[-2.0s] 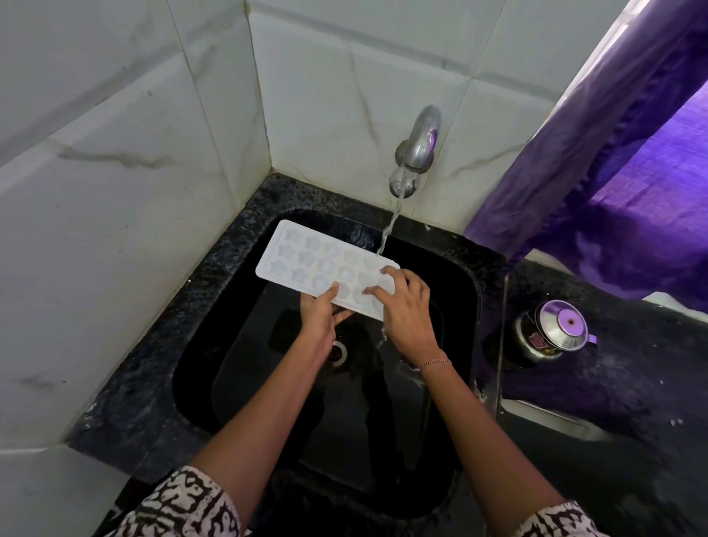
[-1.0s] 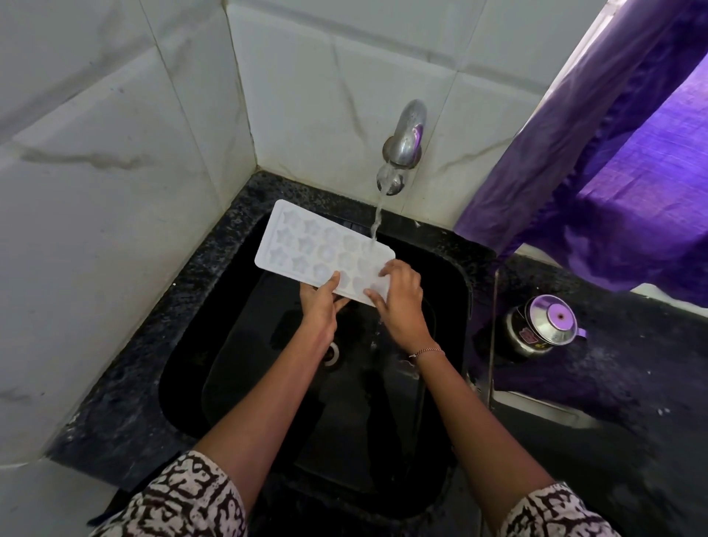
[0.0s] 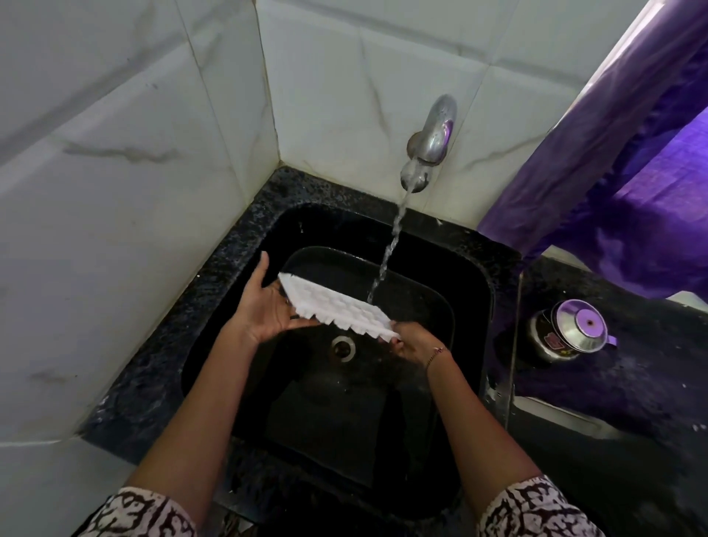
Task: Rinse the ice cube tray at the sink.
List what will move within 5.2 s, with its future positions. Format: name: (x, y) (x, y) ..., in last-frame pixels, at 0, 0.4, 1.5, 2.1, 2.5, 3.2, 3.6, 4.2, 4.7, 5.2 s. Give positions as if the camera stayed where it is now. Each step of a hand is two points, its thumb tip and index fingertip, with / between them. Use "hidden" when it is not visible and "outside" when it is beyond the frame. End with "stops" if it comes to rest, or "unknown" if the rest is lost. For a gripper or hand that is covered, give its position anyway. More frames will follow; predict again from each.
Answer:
white ice cube tray: (337, 309) (355, 301) (357, 282) (366, 282) (364, 274) (374, 291) (382, 290) (379, 289) (380, 286) (378, 283)
left hand: (272, 254)/(316, 275) (309, 278)/(313, 284) (308, 264)/(312, 267) (312, 262)/(317, 266) (310, 258)/(316, 261) (321, 270)/(325, 274) (328, 269)/(334, 274) (326, 265)/(330, 269) stops
right hand: (393, 325)/(383, 328) (414, 295)/(424, 282) (379, 284)/(384, 279) (382, 284)/(381, 279) (386, 290)/(384, 282) (372, 288)/(379, 280) (363, 287)/(369, 274) (374, 294)/(374, 287) (377, 290)/(383, 287) (378, 311)/(385, 303)

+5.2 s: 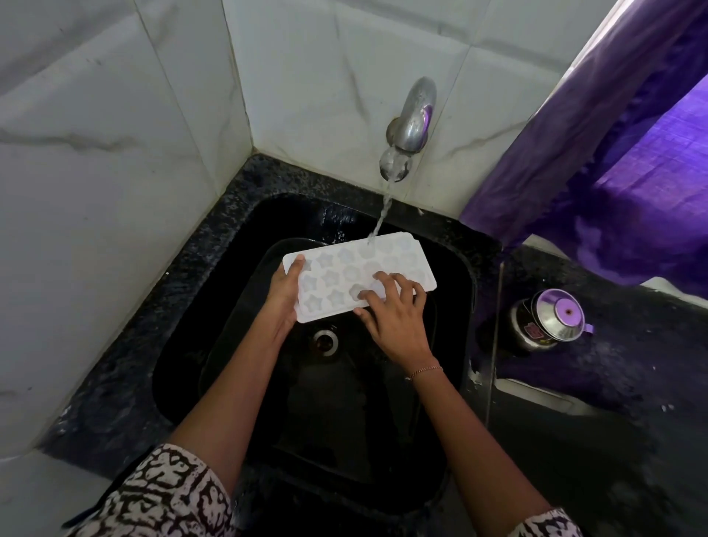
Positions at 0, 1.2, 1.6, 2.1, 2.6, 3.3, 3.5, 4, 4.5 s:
white ice cube tray: (358, 277) (350, 286) (360, 295) (359, 302) (351, 311) (366, 316) (365, 315) (360, 312) (352, 311)
left hand: (303, 257)/(308, 261) (300, 262)/(306, 267) (314, 275)/(318, 260) (320, 281)/(268, 282) (349, 303)/(340, 291) (366, 305)/(360, 291) (366, 303)/(363, 287) (358, 303)/(356, 289) (351, 303)/(348, 290)
right hand: (359, 306)/(367, 297) (411, 274)/(425, 264) (405, 310)/(421, 299) (379, 340)/(389, 327) (367, 344)/(366, 342) (353, 267)/(354, 257) (346, 267)/(356, 259) (362, 265)/(373, 261) (353, 284)/(363, 257)

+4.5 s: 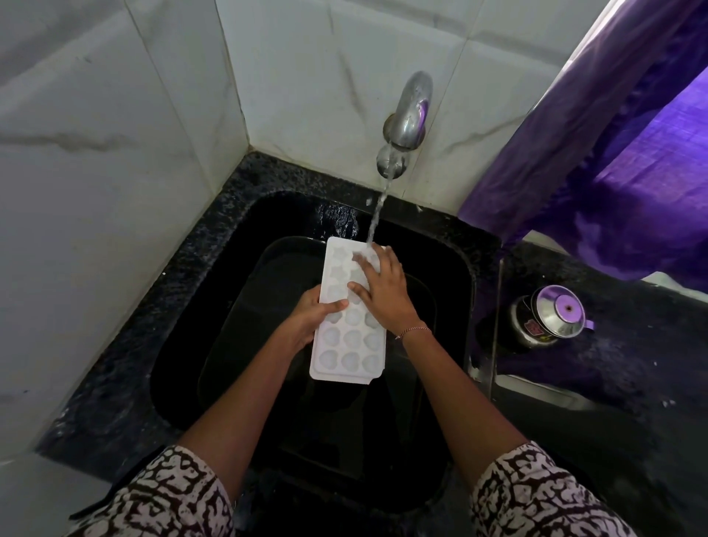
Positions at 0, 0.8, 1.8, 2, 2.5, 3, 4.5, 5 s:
white ice cube tray: (351, 310) (345, 313) (355, 315) (357, 313) (334, 294) (341, 282) (331, 305) (339, 309)
left hand: (349, 302)/(347, 288) (342, 304)/(340, 293) (351, 306)/(350, 293) (352, 306)/(353, 291) (331, 290)/(319, 279) (306, 276)/(289, 271) (276, 308)/(272, 288) (279, 310)/(276, 292)
right hand: (351, 283)/(361, 255) (371, 283)/(378, 283) (348, 288)/(362, 279) (339, 291)/(345, 276) (377, 298)/(379, 311) (378, 295)/(385, 282) (419, 277)/(399, 250) (393, 145)/(393, 169)

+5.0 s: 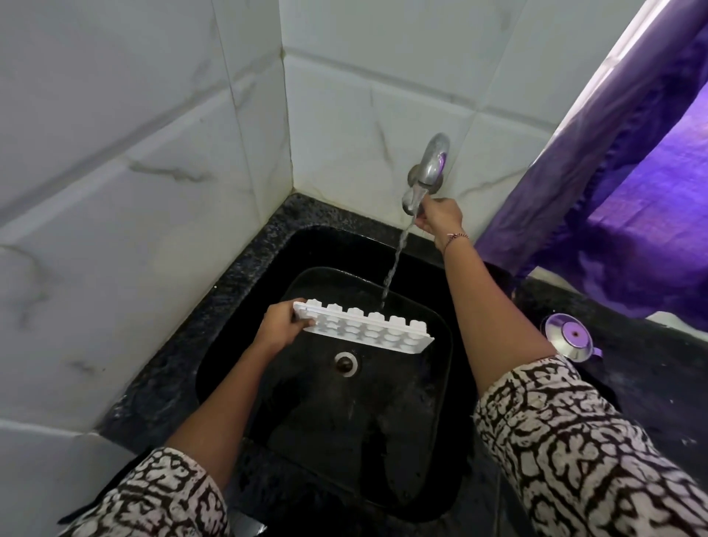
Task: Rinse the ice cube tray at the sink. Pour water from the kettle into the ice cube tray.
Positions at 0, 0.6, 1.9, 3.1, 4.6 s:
white ice cube tray: (363, 327) (365, 327) (369, 347) (370, 336) (413, 359)
left hand: (311, 323)/(308, 308) (314, 322)/(310, 304) (319, 344)/(317, 344) (320, 338)/(317, 339) (350, 341)/(348, 340)
right hand: (416, 188)/(415, 207) (410, 199)/(410, 198) (411, 199)/(412, 200) (431, 213)/(430, 210) (483, 397)/(482, 395)

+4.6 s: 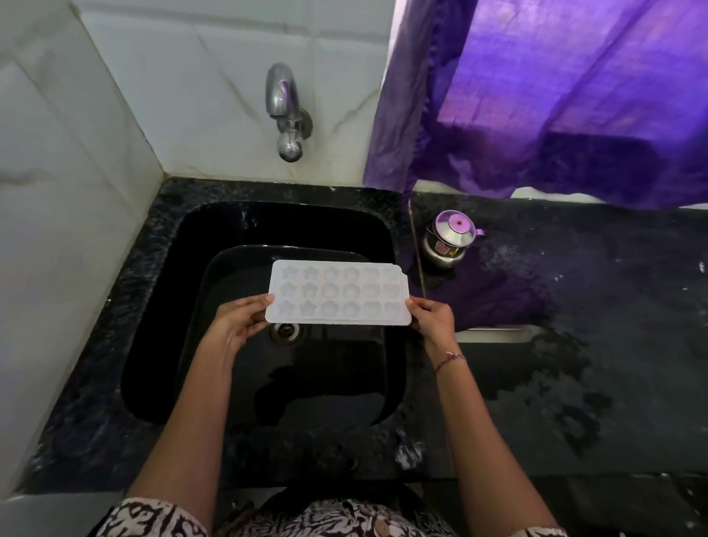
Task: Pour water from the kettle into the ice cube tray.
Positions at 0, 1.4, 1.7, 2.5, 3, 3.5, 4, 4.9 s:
white ice cube tray: (337, 293) (481, 297) (483, 297) stops
small steel kettle: (449, 239) (449, 239) (449, 239) (453, 238) (448, 238) (466, 238) (480, 255) (485, 256)
left hand: (274, 299)/(272, 299) (411, 304)/(407, 302) (411, 302)/(409, 302) (413, 307)/(411, 309) (408, 308)/(410, 317) stops
right hand: (406, 302)/(406, 302) (529, 304)/(529, 304) (532, 303)/(532, 302) (483, 227)/(479, 235) (470, 227)/(473, 232) (485, 220)/(501, 231) (494, 232)/(516, 244) (499, 232)/(520, 246)

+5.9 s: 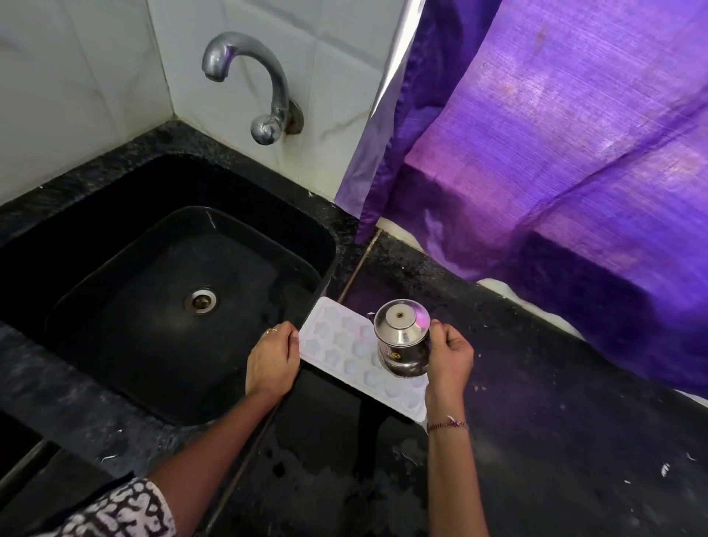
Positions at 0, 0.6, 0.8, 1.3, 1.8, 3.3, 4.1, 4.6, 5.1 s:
small steel kettle: (403, 337) (402, 333) (402, 333) (399, 336) (412, 350) (428, 351) (441, 364) (441, 364) (453, 363)
right hand: (430, 323)/(429, 347) (431, 317)/(431, 340) (431, 318)/(430, 341) (428, 322)/(428, 345) (439, 340)/(436, 356) (456, 341)/(456, 360) (472, 353)/(473, 377) (473, 351)/(471, 375) (482, 358)/(487, 376)

